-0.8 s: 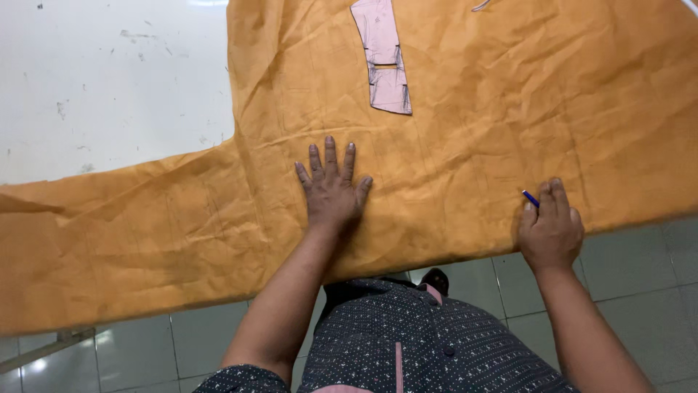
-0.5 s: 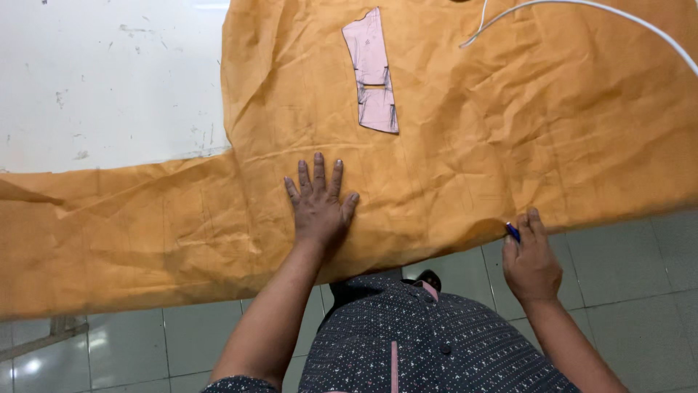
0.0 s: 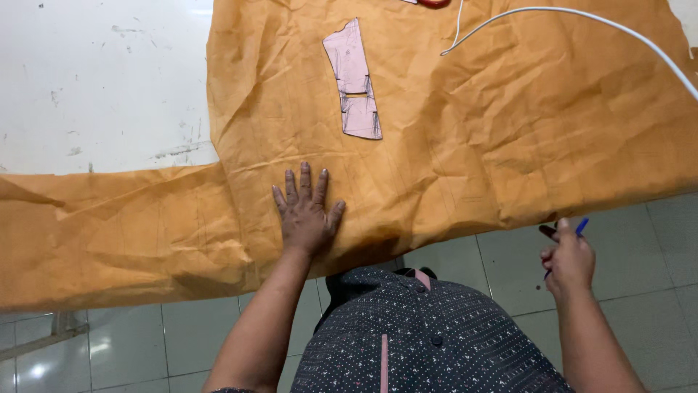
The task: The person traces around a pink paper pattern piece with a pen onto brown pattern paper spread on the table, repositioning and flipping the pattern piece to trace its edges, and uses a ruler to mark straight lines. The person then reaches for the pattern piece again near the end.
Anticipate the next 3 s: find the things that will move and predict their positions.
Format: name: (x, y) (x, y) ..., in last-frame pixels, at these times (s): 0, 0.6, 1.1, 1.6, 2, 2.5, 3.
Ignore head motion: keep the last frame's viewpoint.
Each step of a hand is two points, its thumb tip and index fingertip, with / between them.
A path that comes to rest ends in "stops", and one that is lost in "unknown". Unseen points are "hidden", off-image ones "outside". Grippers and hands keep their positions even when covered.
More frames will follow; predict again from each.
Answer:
blue pen: (569, 242) (591, 224) (573, 222) (536, 189) (535, 180) (394, 133) (356, 81)
large orange-brown pattern sheet: (420, 144) (419, 144) (418, 142) (409, 137) (404, 132) (395, 126) (395, 126)
left hand: (342, 203)/(323, 170) (335, 204)/(318, 170) (332, 206)/(315, 171) (233, 202)/(203, 187) (201, 215)/(173, 206) (291, 119)/(267, 97) (276, 96)/(250, 80)
right hand: (565, 221)/(553, 230) (573, 206)/(576, 216) (556, 220)/(556, 236) (520, 190)/(527, 174) (521, 182)/(534, 179) (393, 145)/(392, 125) (343, 99)/(361, 73)

